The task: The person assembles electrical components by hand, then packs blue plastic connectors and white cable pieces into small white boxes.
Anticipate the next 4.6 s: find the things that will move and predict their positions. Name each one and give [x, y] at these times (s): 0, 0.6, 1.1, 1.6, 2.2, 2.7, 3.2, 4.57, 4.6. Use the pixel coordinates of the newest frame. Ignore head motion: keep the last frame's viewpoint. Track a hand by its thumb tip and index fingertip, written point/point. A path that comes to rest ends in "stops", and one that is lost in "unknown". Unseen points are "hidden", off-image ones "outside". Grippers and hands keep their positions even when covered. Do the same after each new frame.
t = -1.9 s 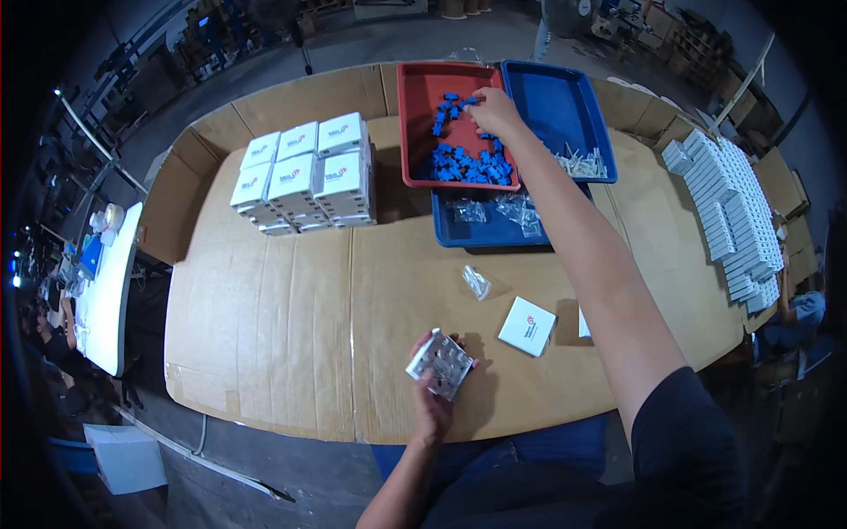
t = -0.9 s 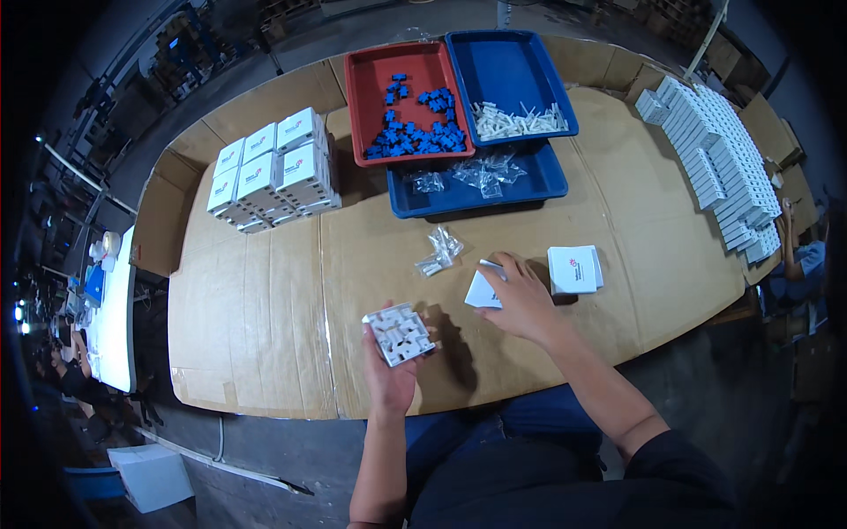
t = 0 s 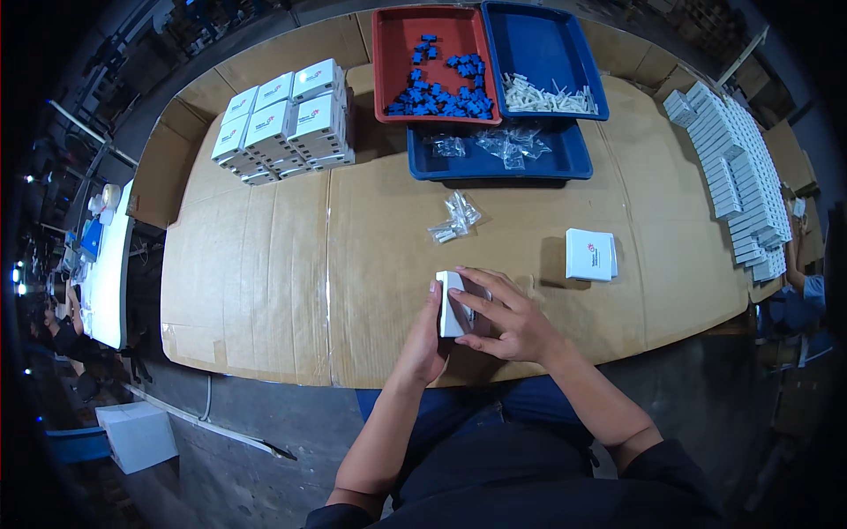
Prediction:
white plastic box base: [446, 304] [453, 307] [378, 258] [319, 115] [306, 113] stops
white box lid with logo: [457, 304] [463, 308] [378, 254] [317, 108] [304, 106] stops
white plastic box base: [588, 257] [588, 257] [588, 257] [588, 257] [588, 257] [585, 250] [487, 330] [455, 309] [454, 308]
white box lid with logo: [589, 254] [589, 254] [589, 254] [589, 254] [589, 254] [589, 250] [493, 331] [506, 277] [506, 277]
left hand: [428, 282]/[462, 281] [467, 318]/[467, 304] [373, 257]/[356, 237] [359, 262]/[353, 248] [356, 264]/[352, 253] [368, 274]/[372, 261] [456, 297]/[487, 287] [468, 332]/[464, 291] [467, 331]/[461, 292]
right hand: [463, 342]/[452, 295] [469, 281]/[473, 267] [403, 238]/[410, 244] [330, 110]/[346, 100] [450, 190]/[451, 159] [563, 283]/[578, 228] [472, 355]/[471, 301] [466, 300]/[471, 282] [464, 300]/[468, 281]

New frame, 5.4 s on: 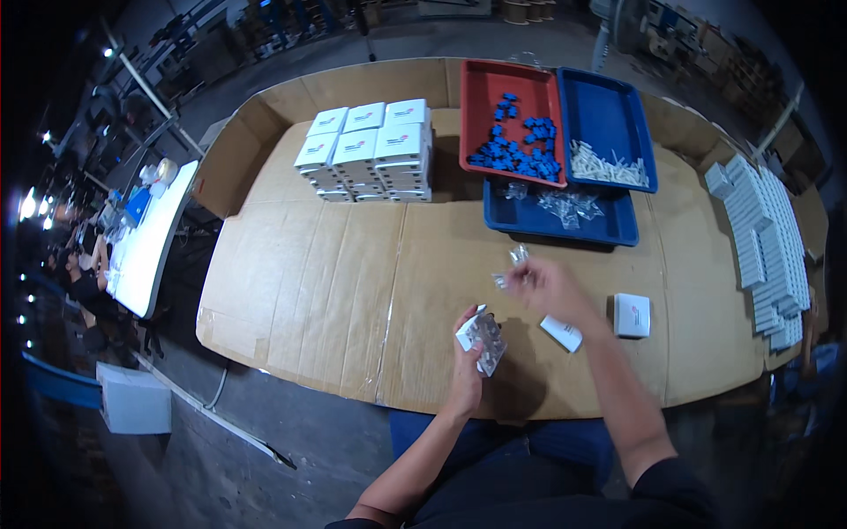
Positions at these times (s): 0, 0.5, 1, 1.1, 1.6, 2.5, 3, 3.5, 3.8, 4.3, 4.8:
white plastic box base: [480, 343] [471, 337] [501, 343] [502, 343] [502, 348] [421, 285] [343, 224] [344, 209] [338, 215] stops
white box lid with logo: [561, 332] [561, 332] [542, 339] [533, 343] [516, 349] [422, 284] [341, 222] [344, 206] [337, 213] stops
white plastic box base: [630, 316] [630, 316] [630, 316] [630, 316] [630, 316] [630, 316] [630, 316] [635, 316] [628, 315] [558, 348] [539, 353]
white box lid with logo: [633, 315] [633, 315] [633, 315] [633, 315] [633, 315] [633, 315] [633, 315] [638, 315] [635, 315] [576, 350] [560, 353]
clear bag of white pieces: [487, 341] [517, 277] stops
left hand: [482, 341]/[472, 309] [455, 329]/[454, 301] [475, 320]/[507, 313] [485, 323]/[515, 321] [491, 335]/[513, 335] [414, 289]/[396, 277] [360, 231]/[321, 221] [348, 230]/[324, 213] [399, 263]/[378, 241] [552, 337]/[566, 345] [524, 344]/[549, 347]
right hand: [512, 286]/[512, 276] [533, 297]/[537, 284] [532, 367]/[543, 319] [521, 377]/[528, 326] [509, 382]/[508, 333] [522, 282]/[516, 284] [630, 324]/[635, 315] [615, 325]/[638, 312] [619, 326]/[638, 305] [555, 378]/[580, 328] [538, 381]/[548, 333]

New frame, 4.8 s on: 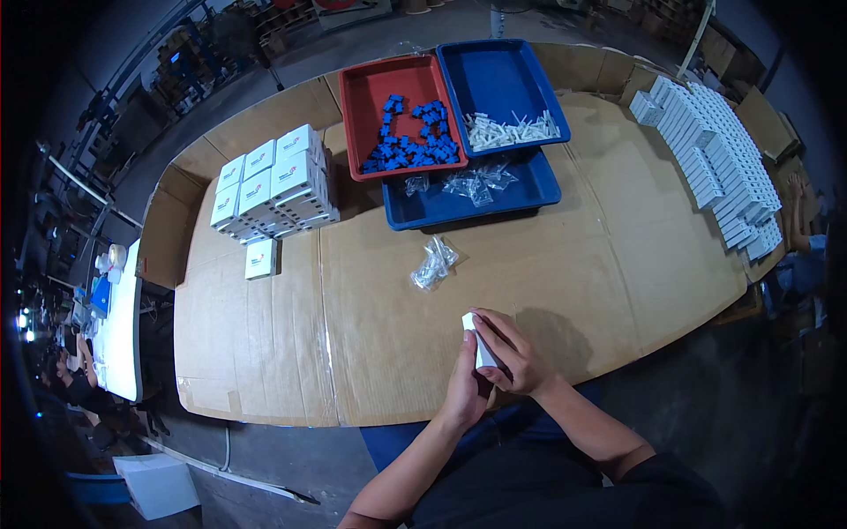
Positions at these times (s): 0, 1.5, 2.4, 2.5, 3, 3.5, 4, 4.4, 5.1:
white plastic box base: [478, 341] [422, 329] [432, 335] [433, 333] [437, 334] [435, 330] [454, 335] [455, 330] [463, 333]
white box lid with logo: [486, 340] [530, 292] [530, 292] [530, 292] [530, 292] [536, 295] [462, 332] [462, 329] [464, 336]
clear bag of white pieces: hidden [428, 327] [435, 336] [437, 335] [441, 323] [461, 280] stops
left hand: [462, 336]/[492, 331] [434, 336]/[410, 310] [414, 342]/[416, 311] [415, 340]/[418, 308] [426, 343]/[422, 305] [401, 325]/[428, 300] [433, 318]/[468, 311] [462, 337]/[474, 326] [479, 347]/[466, 327]
right hand: [479, 371]/[477, 320] [455, 305]/[459, 295] [463, 279]/[461, 261] [478, 274]/[478, 256] [459, 332]/[461, 324] [525, 317]/[533, 280] [471, 368]/[459, 323] [477, 359]/[461, 322] [493, 281]/[482, 305]

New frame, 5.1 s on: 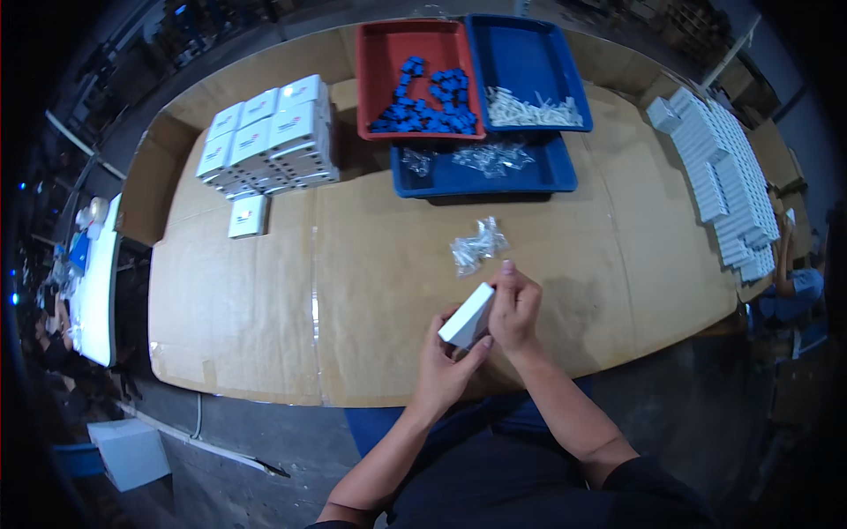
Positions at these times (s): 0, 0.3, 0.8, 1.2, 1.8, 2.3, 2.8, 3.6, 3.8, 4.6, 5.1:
white plastic box base: [467, 316] [457, 306] [421, 297] [262, 237] [248, 221] stops
white box lid with logo: [472, 321] [459, 315] [415, 306] [258, 236] [244, 220] stops
clear bag of white pieces: [464, 251] [464, 251] [464, 251] [464, 251] [464, 251] [467, 252] [450, 266] [459, 279] [453, 276] [492, 234] [515, 131]
clear bag of white pieces: [478, 246] [478, 246] [478, 246] [483, 246] [490, 247] [495, 247] [506, 253] [530, 248] stops
clear bag of white pieces: [467, 262] [467, 262] [467, 262] [467, 262] [467, 262] [499, 252] [510, 262] [530, 269] [548, 269] [585, 252] [588, 150]
left hand: [482, 333]/[469, 310] [460, 328]/[453, 309] [413, 323]/[409, 306] [253, 246]/[244, 239] [378, 279]/[383, 261] [462, 274]/[464, 259] [430, 254]/[446, 259] [453, 275]/[463, 265] [444, 274]/[458, 267] [490, 235]/[488, 232] [512, 116]/[518, 136]
right hand: [506, 265]/[489, 288] [485, 261]/[473, 282] [431, 320]/[430, 299] [488, 259]/[487, 239] [496, 260]/[487, 241] [511, 247]/[511, 240] [518, 263]/[524, 246] [545, 261]/[541, 254] [559, 260]/[550, 250] [585, 241]/[587, 244] [582, 154]/[581, 152]

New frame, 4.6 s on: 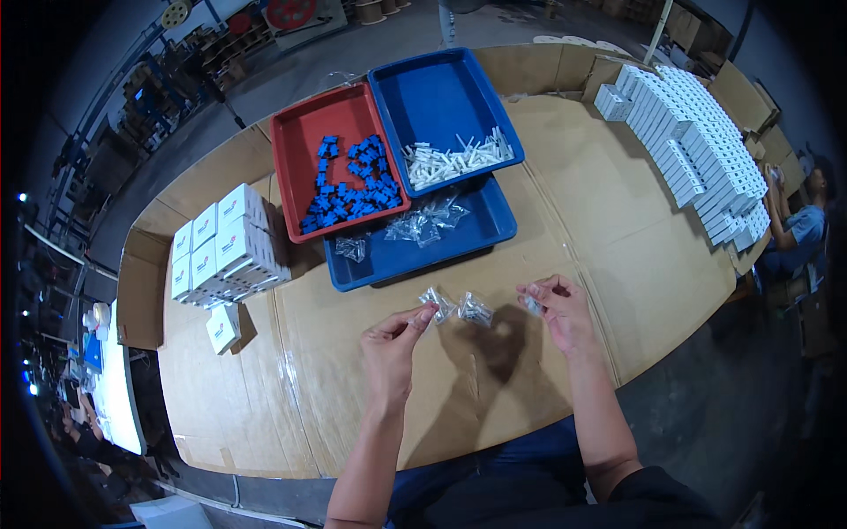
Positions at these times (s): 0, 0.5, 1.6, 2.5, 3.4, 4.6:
clear bag of white pieces: [435, 303] [435, 303] [435, 303] [435, 303] [424, 347] [426, 284]
clear bag of white pieces: [421, 317] [435, 193] [442, 122] hidden hidden hidden
clear bag of white pieces: [474, 311] [474, 311] [474, 311] [474, 311] [477, 335] [503, 269]
clear bag of white pieces: [532, 303] [517, 190] [477, 119] hidden [478, 229] [478, 229]
left hand: [425, 313]/[427, 307] [429, 176]/[443, 193] [438, 120]/[436, 118] [403, 257]/[397, 246] [410, 335]/[422, 329] [439, 268]/[447, 281]
right hand: [536, 286]/[539, 287] [515, 191]/[515, 188] [490, 111]/[481, 108] [471, 230]/[472, 224] [486, 316]/[475, 311] [496, 253]/[502, 252]

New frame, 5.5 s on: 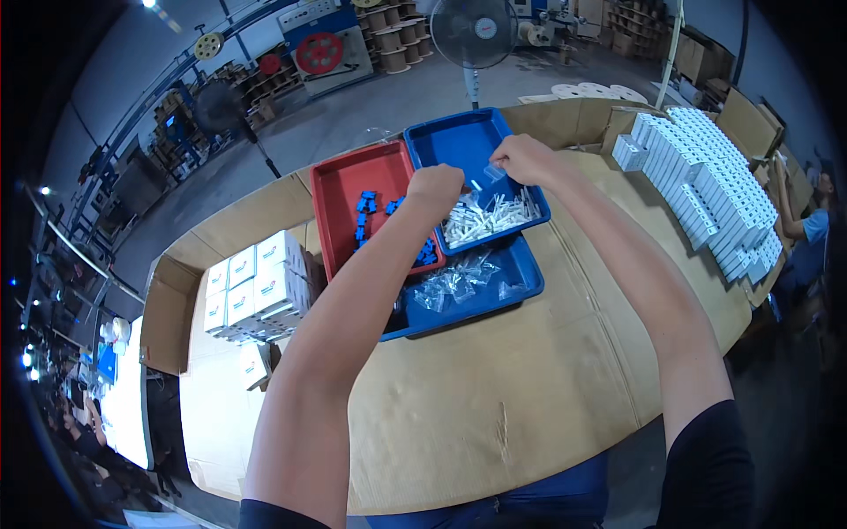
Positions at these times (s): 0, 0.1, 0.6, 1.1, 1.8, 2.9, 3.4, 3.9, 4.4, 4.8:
white plastic box base: [255, 366] [255, 366] [255, 366] [255, 366] [255, 366] [387, 430] [450, 415] [452, 429] [458, 430] [453, 436]
white box lid with logo: [251, 366] [251, 366] [251, 366] [251, 366] [251, 366] [383, 430] [455, 418] [460, 429] [467, 429] [461, 437]
clear bag of white pieces: [468, 189] [458, 191] [476, 238] hidden hidden hidden hidden hidden hidden hidden
clear bag of white pieces: [494, 172] [495, 160] [509, 230] hidden hidden hidden hidden hidden hidden hidden
left hand: [463, 190]/[451, 188] [464, 189]/[452, 186] [469, 242]/[466, 239] [381, 402]/[373, 388] [291, 390]/[258, 389] [414, 446]/[357, 429] [451, 463]/[434, 438] [429, 423]/[466, 418] [447, 428]/[472, 423] [440, 431]/[465, 423]
right hand: [499, 159]/[495, 161] [505, 155]/[499, 156] [517, 219]/[519, 214] [537, 342]/[536, 333] [474, 399]/[472, 394] [419, 433]/[418, 413] [444, 423]/[451, 378] [451, 461]/[449, 399] [457, 468]/[456, 408] [456, 473]/[451, 416]

